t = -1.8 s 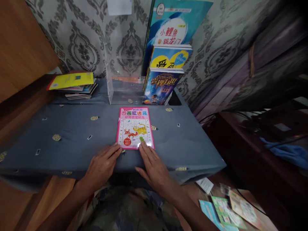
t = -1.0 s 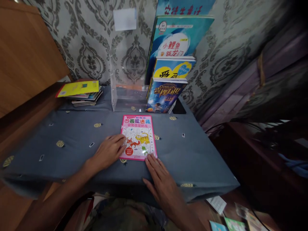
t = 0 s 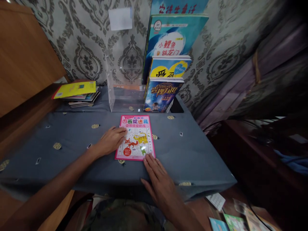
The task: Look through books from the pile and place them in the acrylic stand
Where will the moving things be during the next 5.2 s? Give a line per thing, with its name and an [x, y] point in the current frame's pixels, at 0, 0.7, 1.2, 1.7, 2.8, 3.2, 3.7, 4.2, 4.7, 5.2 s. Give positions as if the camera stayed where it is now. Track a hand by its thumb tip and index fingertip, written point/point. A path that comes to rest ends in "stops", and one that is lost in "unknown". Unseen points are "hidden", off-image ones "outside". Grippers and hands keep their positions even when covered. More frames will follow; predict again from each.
pink picture book with fox and tiger cover: [135, 137] [135, 137] [135, 137] [135, 137] [135, 137] [123, 135] stops
left hand: [124, 137]/[128, 134] [138, 143]/[137, 130] [135, 128]/[138, 121] [133, 128]/[137, 122] [134, 127]/[137, 122] [138, 126]/[136, 124] [146, 132]/[143, 129] [145, 129]/[142, 131] [146, 129]/[142, 130] [140, 128]/[140, 124]
right hand: [145, 176]/[143, 158] [145, 176]/[143, 158] [140, 173]/[136, 157] [137, 138]/[135, 129] [149, 117]/[144, 115] [152, 116]/[146, 116] [152, 116]/[146, 115] [154, 114]/[148, 114] [154, 115]/[147, 116] [149, 120]/[148, 128]

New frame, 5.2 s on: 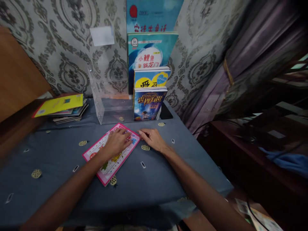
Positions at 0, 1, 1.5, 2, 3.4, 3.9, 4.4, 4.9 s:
pink picture book with fox and tiger cover: [112, 151] [122, 153] stops
left hand: [131, 140]/[131, 135] [120, 132]/[119, 135] [122, 134]/[125, 131] [121, 135]/[128, 129] [121, 134]/[128, 129] [122, 134]/[129, 129] [126, 134]/[129, 129] [128, 135]/[131, 128]
right hand: [138, 131]/[138, 139] [129, 132]/[126, 129] [129, 134]/[127, 128] [129, 134]/[128, 127] [128, 133]/[130, 125] [131, 138]/[131, 130] [134, 144]/[133, 136] [133, 144]/[132, 136]

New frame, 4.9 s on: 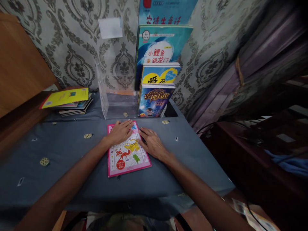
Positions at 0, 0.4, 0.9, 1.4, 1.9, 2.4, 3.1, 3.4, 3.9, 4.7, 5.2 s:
left hand: [132, 130]/[135, 124] [132, 130]/[136, 123] [133, 130]/[139, 127] [132, 133]/[140, 130] [134, 140]/[144, 139] [138, 161]/[149, 162] [136, 173]/[150, 167] [122, 179]/[138, 171] [99, 184]/[113, 176] [102, 183]/[113, 175] [111, 153]/[116, 144]
right hand: [137, 139]/[136, 132] [138, 139]/[137, 132] [137, 139]/[137, 132] [141, 135]/[139, 124] [141, 132]/[137, 122] [140, 132]/[136, 123] [137, 140]/[134, 131] [136, 141]/[134, 132] [122, 158]/[118, 146] [133, 187]/[129, 161] [133, 186]/[130, 162]

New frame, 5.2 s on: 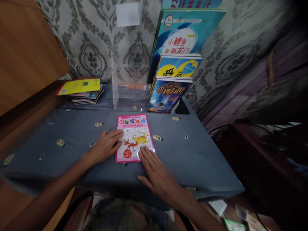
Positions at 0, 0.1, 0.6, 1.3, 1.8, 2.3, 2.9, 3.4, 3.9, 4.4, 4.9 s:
pink picture book with fox and tiger cover: [134, 137] [134, 137] [134, 137] [134, 137] [134, 137] [135, 139] [137, 139] [136, 127] [142, 118] [135, 133] [134, 135]
left hand: [120, 142]/[124, 134] [121, 136]/[124, 129] [123, 126]/[125, 120] [122, 125]/[125, 120] [123, 125]/[126, 120] [121, 124]/[124, 119] [127, 123]/[127, 118] [121, 112]/[123, 106] [122, 129]/[129, 124] [118, 147]/[129, 141] [118, 127]/[121, 121]
right hand: [139, 174]/[138, 152] [139, 174]/[138, 152] [138, 175]/[135, 152] [129, 128]/[133, 118] [134, 125]/[140, 117] [136, 128]/[141, 119] [138, 125]/[141, 118] [147, 117]/[144, 118] [155, 120]/[150, 120] [149, 133]/[140, 134] [141, 133]/[137, 124]

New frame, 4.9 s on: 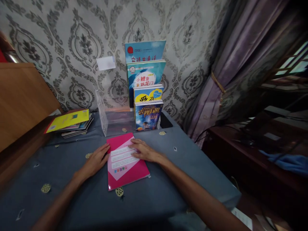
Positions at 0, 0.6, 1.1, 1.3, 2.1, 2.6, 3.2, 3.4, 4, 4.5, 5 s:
left hand: [109, 154]/[112, 147] [118, 145]/[121, 140] [128, 141]/[133, 136] [129, 141]/[133, 136] [128, 144]/[135, 140] [129, 147]/[137, 144] [132, 158]/[143, 156] [134, 165]/[147, 165] [142, 182]/[149, 173] [140, 179]/[149, 171] [107, 140]/[112, 138]
right hand: [132, 155]/[128, 146] [132, 155]/[127, 146] [132, 155]/[126, 147] [132, 153]/[128, 143] [136, 137]/[131, 133] [136, 138]/[130, 133] [134, 140]/[130, 133] [134, 140]/[130, 133] [133, 140]/[130, 133] [132, 142]/[130, 136] [132, 142]/[129, 138]

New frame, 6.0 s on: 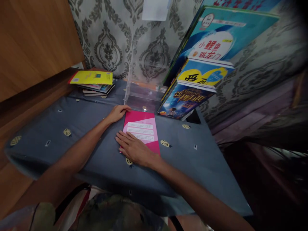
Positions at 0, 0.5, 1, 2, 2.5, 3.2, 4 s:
pink picture book with fox and tiger cover: [140, 132] [140, 132] [142, 133] [139, 148] [140, 161] [136, 155] [137, 156]
left hand: [125, 111]/[132, 110] [125, 111]/[132, 110] [128, 115]/[135, 114] [127, 128]/[136, 124] [124, 136]/[135, 131] [151, 140]/[145, 133] [162, 150]/[156, 151]
right hand: [118, 149]/[114, 138] [137, 142]/[138, 130] [149, 136]/[150, 125] [150, 136]/[150, 127] [151, 149]/[149, 137] [164, 133]/[158, 129] [175, 128]/[166, 126]

